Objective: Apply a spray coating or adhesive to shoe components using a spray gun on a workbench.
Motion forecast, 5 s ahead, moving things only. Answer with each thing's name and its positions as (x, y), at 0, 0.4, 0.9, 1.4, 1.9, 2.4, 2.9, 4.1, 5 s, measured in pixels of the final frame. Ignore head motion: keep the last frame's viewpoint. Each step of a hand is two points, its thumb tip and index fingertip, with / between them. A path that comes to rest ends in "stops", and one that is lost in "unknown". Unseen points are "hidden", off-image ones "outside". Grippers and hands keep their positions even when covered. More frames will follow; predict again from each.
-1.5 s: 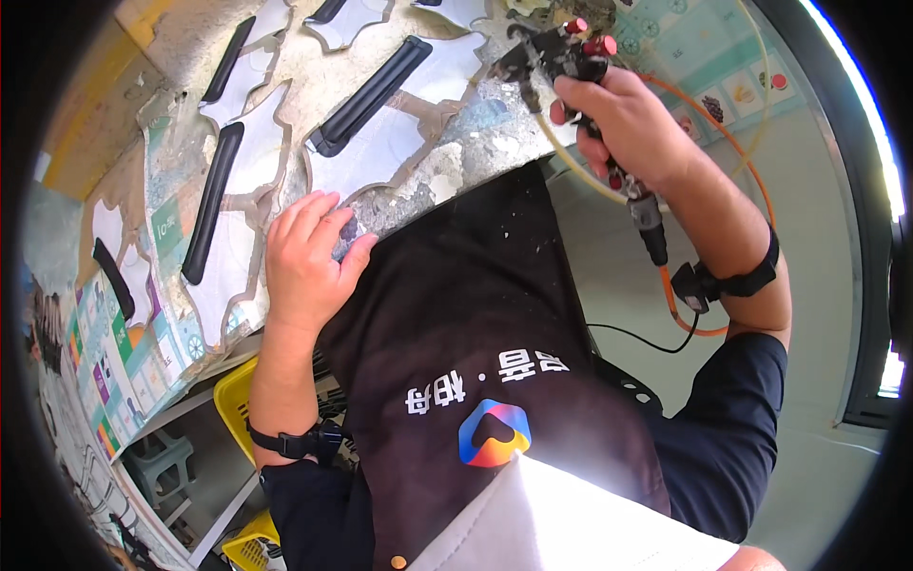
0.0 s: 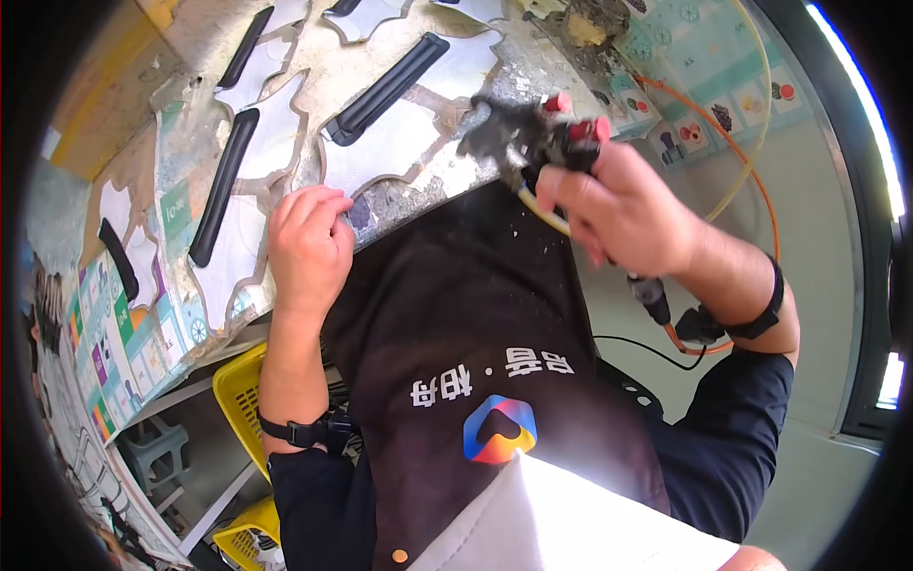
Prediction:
black spray gun with red knobs: (539, 143) (556, 123) (569, 102) (588, 77) (574, 69) (594, 85) stops
white shoe upper with black collar: (408, 103) (408, 103) (408, 103) (426, 96) (415, 93) (170, 319) hidden hidden hidden
left hand: (335, 218)/(345, 206) (335, 217)/(345, 208) (336, 218)/(344, 210) (367, 121)/(355, 105) (392, 87)/(372, 94) (138, 331)/(145, 313) (208, 231)/(188, 224) (123, 314)/(136, 297) (232, 64)/(221, 77)
right hand: (548, 187)/(559, 213) (566, 152)/(569, 184) (578, 126)/(578, 154) (579, 100)/(573, 126) (593, 94)/(587, 65) (550, 93)/(543, 69) (556, 97)/(551, 76) (550, 94)/(546, 77) (553, 104)/(551, 88)

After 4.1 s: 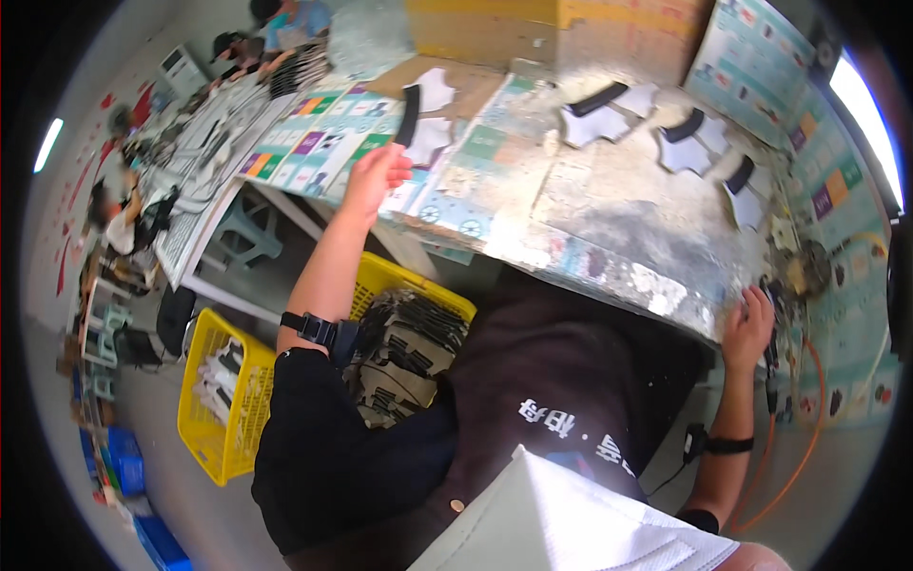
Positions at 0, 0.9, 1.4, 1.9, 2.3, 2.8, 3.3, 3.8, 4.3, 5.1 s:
white shoe upper with black collar: (606, 113) (615, 113) (619, 206) (187, 95) hidden hidden hidden hidden hidden hidden
white shoe upper with black collar: (692, 140) (692, 140) (692, 140) (692, 140) (692, 140) (704, 149) (711, 147) (601, 205) (265, 83) hidden
white shoe upper with black collar: (747, 191) (747, 191) (747, 191) (747, 191) (747, 191) (747, 191) (747, 191) (720, 244) (715, 240) (655, 298)
left hand: (388, 145)/(401, 150) (576, 100)/(561, 99) (559, 160)/(562, 162) (216, 143)/(231, 139) (509, 82)/(513, 94) (675, 136)/(656, 128) (663, 120)/(663, 131) (564, 199)/(570, 201) (290, 116)/(314, 121) (629, 294)/(629, 305)
right hand: (742, 305)/(748, 291) (739, 312)/(746, 299) (753, 312)/(757, 300) (748, 303)/(752, 293) (747, 311)/(752, 298) (738, 318)/(748, 304) (716, 265)/(728, 255) (712, 295)/(720, 307) (708, 298)/(714, 317) (586, 377)/(590, 360)

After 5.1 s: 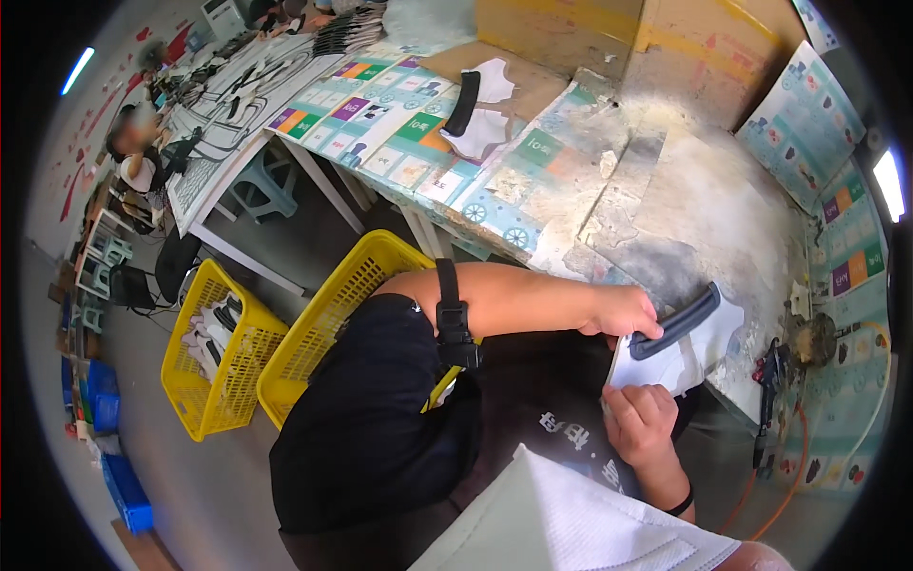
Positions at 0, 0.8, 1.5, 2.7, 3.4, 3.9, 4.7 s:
white shoe upper with black collar: (476, 108) (476, 108) (479, 108) (769, 239) stops
stack of shoe uppers: hidden hidden hidden hidden (441, 313) (436, 328) (417, 39)
left hand: (656, 333)/(653, 342) (307, 115)/(321, 119) (464, 95)/(462, 102) (453, 154)/(450, 140) (463, 313)/(422, 323) (439, 323)/(413, 332) (357, 107)/(346, 75)
right hand: (606, 407)/(615, 393) (738, 359)/(744, 354) (731, 363)/(735, 358) (736, 360)/(743, 355) (710, 322)/(714, 309) (709, 327)/(710, 314) (696, 323)/(703, 316)

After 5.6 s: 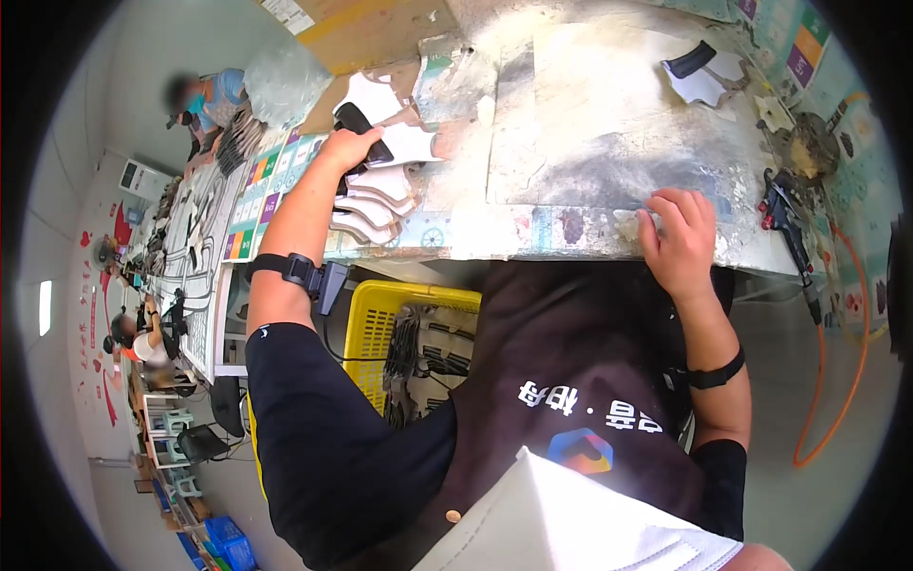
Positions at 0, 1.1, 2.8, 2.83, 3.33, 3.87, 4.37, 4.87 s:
white shoe upper with black collar: (382, 126) (536, 108) (631, 36) stops
white shoe upper with black collar: hidden hidden (529, 27) (536, 35) (529, 45) stops
white shoe upper with black collar: hidden hidden (340, 69) (336, 73) (538, 154) stops
white shoe upper with black collar: hidden hidden hidden hidden hidden (359, 150) (396, 81) (690, 201)
left hand: (380, 130)/(355, 143) (510, 68)/(518, 82) (330, 95)/(335, 100) (324, 99)/(329, 102) (532, 127)/(527, 111) (360, 168)/(329, 169) (365, 81)/(359, 80) (673, 180)/(682, 151)
right hand: (649, 214)/(655, 205) (620, 152)/(621, 150) (562, 22)/(562, 35) (565, 33)/(567, 45) (664, 106)/(661, 100) (686, 113)/(677, 107) (765, 203)/(760, 187) (774, 216)/(780, 199)

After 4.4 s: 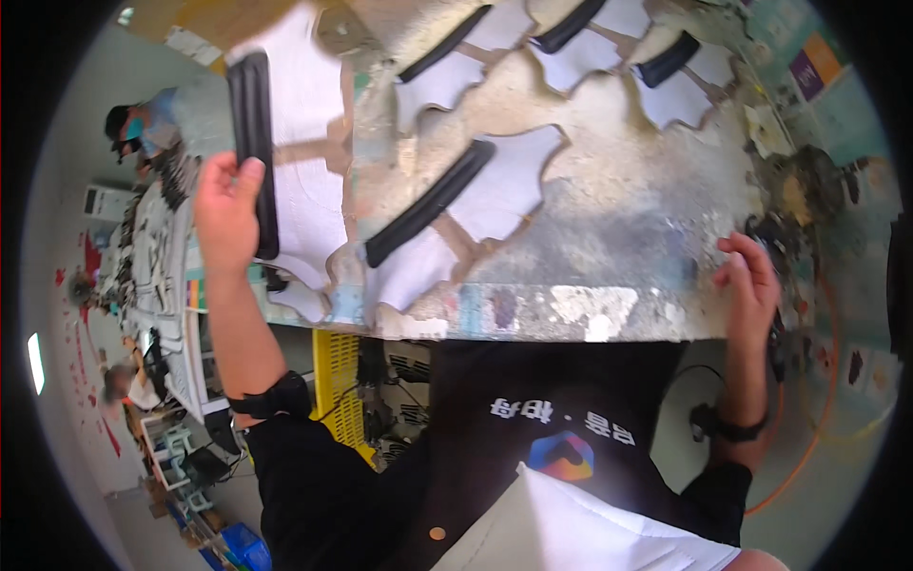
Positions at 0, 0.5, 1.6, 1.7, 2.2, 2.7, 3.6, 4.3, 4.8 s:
white shoe upper with black collar: (454, 223) (454, 223) (426, 238) (427, 234) (429, 226) (437, 218) (426, 228) stops
white shoe upper with black collar: (290, 150) (649, 241) (635, 229) stops
left hand: (254, 167)/(249, 161) (625, 231)/(639, 196) (441, 301)/(421, 260) (436, 292)/(419, 257) (417, 275)/(416, 256) (417, 291)/(414, 269) (438, 318)/(403, 265) (437, 318)/(402, 268) (399, 288)/(394, 283)
right hand: (734, 259)/(731, 236) (743, 271)/(753, 248) (733, 217)/(739, 203) (727, 215)/(734, 202) (726, 217)/(733, 204) (728, 226)/(736, 212) (726, 223)/(733, 209) (725, 221)/(732, 208) (719, 234)/(722, 223)

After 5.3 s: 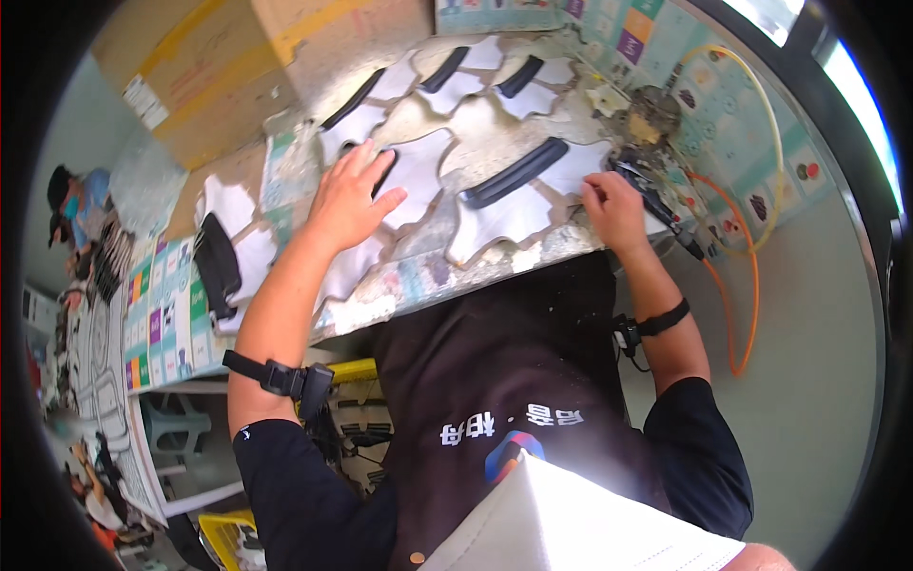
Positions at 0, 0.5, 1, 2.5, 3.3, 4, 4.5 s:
black spray gun with red knobs: (638, 178) (638, 178) (638, 178) (621, 177) (660, 140) (631, 57) (631, 52)
white shoe upper with black collar: (385, 207) (427, 166) stops
left hand: (399, 196)/(385, 162) (437, 116)/(446, 100) (465, 122)/(468, 109) (381, 147)/(382, 127) (370, 170)/(369, 155) (369, 183)/(367, 174) (364, 186)/(363, 176)
right hand: (587, 187)/(590, 181) (579, 195)/(583, 191) (581, 202)/(587, 195) (627, 211)/(628, 165) (661, 171)/(656, 140) (627, 72)/(628, 89) (622, 71)/(628, 86)

